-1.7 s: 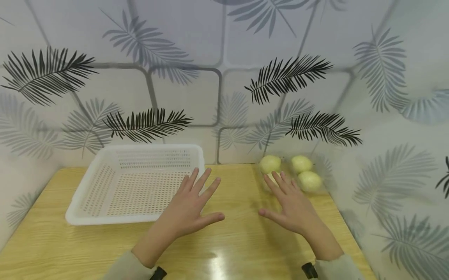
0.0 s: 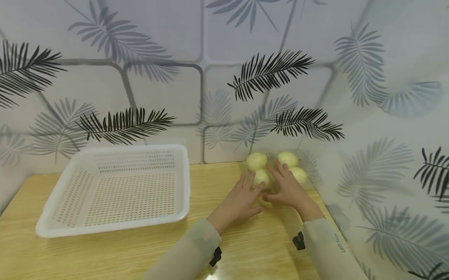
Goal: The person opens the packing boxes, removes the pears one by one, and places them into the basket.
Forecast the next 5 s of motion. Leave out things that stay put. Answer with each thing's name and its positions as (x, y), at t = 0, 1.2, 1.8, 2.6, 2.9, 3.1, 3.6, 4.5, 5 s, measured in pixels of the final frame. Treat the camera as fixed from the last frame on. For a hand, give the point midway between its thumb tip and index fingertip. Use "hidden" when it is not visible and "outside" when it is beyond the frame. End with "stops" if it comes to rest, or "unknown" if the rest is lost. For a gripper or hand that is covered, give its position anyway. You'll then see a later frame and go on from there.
clear plastic clamshell box: (259, 171) (253, 177) (245, 185) (240, 196) (241, 199) (240, 200) (240, 203) (234, 203) (232, 205)
yellow pear: (257, 162) (251, 168) (243, 176) (238, 187) (239, 190) (238, 191) (240, 195) (230, 194) (227, 197)
yellow pear: (261, 179) (253, 185) (247, 195) (240, 207) (239, 212) (238, 212) (236, 215) stops
left hand: (262, 191) (254, 201) (250, 213) (243, 225) (239, 227) (237, 225) (238, 211) (239, 217) (235, 214)
right hand: (263, 177) (257, 183) (250, 191) (245, 205) (243, 209) (240, 208) (238, 212) stops

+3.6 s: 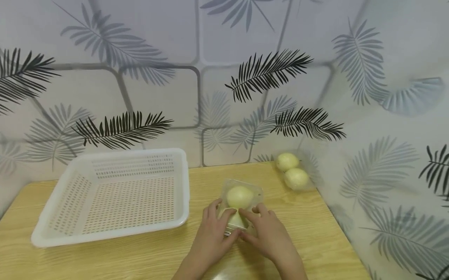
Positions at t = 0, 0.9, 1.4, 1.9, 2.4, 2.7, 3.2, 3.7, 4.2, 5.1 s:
clear plastic clamshell box: (240, 206) (234, 207) (232, 208) (234, 216) stops
yellow pear: (240, 198) (230, 197) (227, 200) (224, 213) (222, 214) stops
left hand: (239, 215) (240, 221) (235, 218) (233, 215) (233, 217) (235, 218) (248, 239) (247, 232) (246, 230) (253, 229)

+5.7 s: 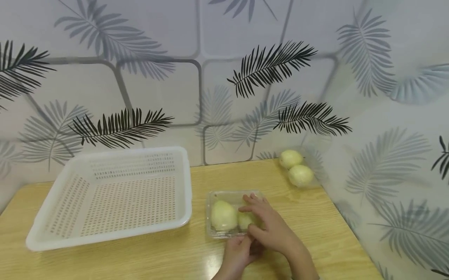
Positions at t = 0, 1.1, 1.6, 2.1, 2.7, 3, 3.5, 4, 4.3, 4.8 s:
left hand: (259, 228) (258, 229) (257, 228) (257, 228) (258, 228) (258, 228) (259, 229) (257, 227) (251, 227) (238, 225)
right hand: (245, 211) (263, 205) (261, 206) (259, 205) (260, 206) (260, 206) (260, 207) (260, 205) stops

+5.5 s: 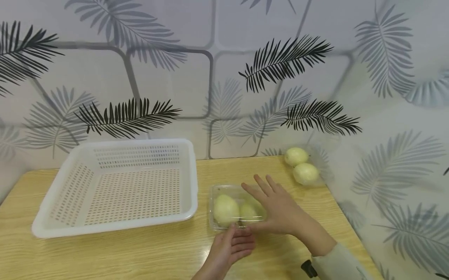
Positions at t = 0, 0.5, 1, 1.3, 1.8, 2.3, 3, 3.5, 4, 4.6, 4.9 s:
clear plastic clamshell box: (239, 208) (238, 208) (239, 208) (239, 208) (239, 208) (239, 209) (239, 208) (238, 206) (237, 201) (236, 197) (236, 196)
right hand: (244, 200) (241, 208) (242, 204) (241, 204) (243, 201) (244, 200) (246, 183) (247, 174) (253, 165) (258, 163) (256, 166)

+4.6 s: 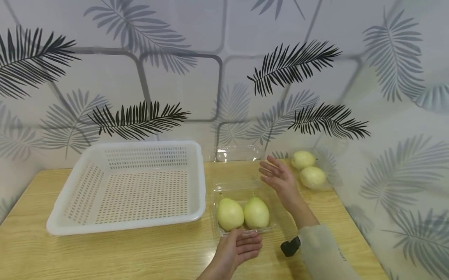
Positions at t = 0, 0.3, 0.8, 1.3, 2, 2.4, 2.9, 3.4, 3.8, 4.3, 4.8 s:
yellow pear: (230, 214) (230, 214) (230, 214) (230, 214) (230, 214) (230, 214) (231, 212) (232, 213) (234, 208) (227, 196) (197, 187)
left hand: (250, 225) (250, 225) (250, 224) (250, 224) (249, 213) (241, 200) (242, 204) (243, 210) (248, 205) (239, 193) (210, 179)
right hand: (265, 165) (263, 168) (259, 174) (260, 179) (256, 199) (256, 200) unknown

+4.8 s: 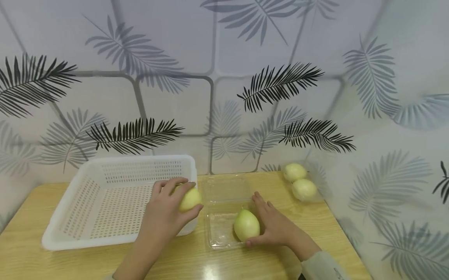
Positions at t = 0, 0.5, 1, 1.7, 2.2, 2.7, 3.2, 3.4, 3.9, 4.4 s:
clear plastic clamshell box: (231, 213) (232, 214) (230, 213) (228, 211) (224, 209) stops
yellow pear: (188, 199) (172, 200) (168, 205) (167, 208) (170, 210) (173, 215) (175, 217) stops
left hand: (201, 192) (186, 192) (183, 196) (182, 200) (184, 202) (185, 203) (185, 206) (185, 206) (190, 200) (228, 211)

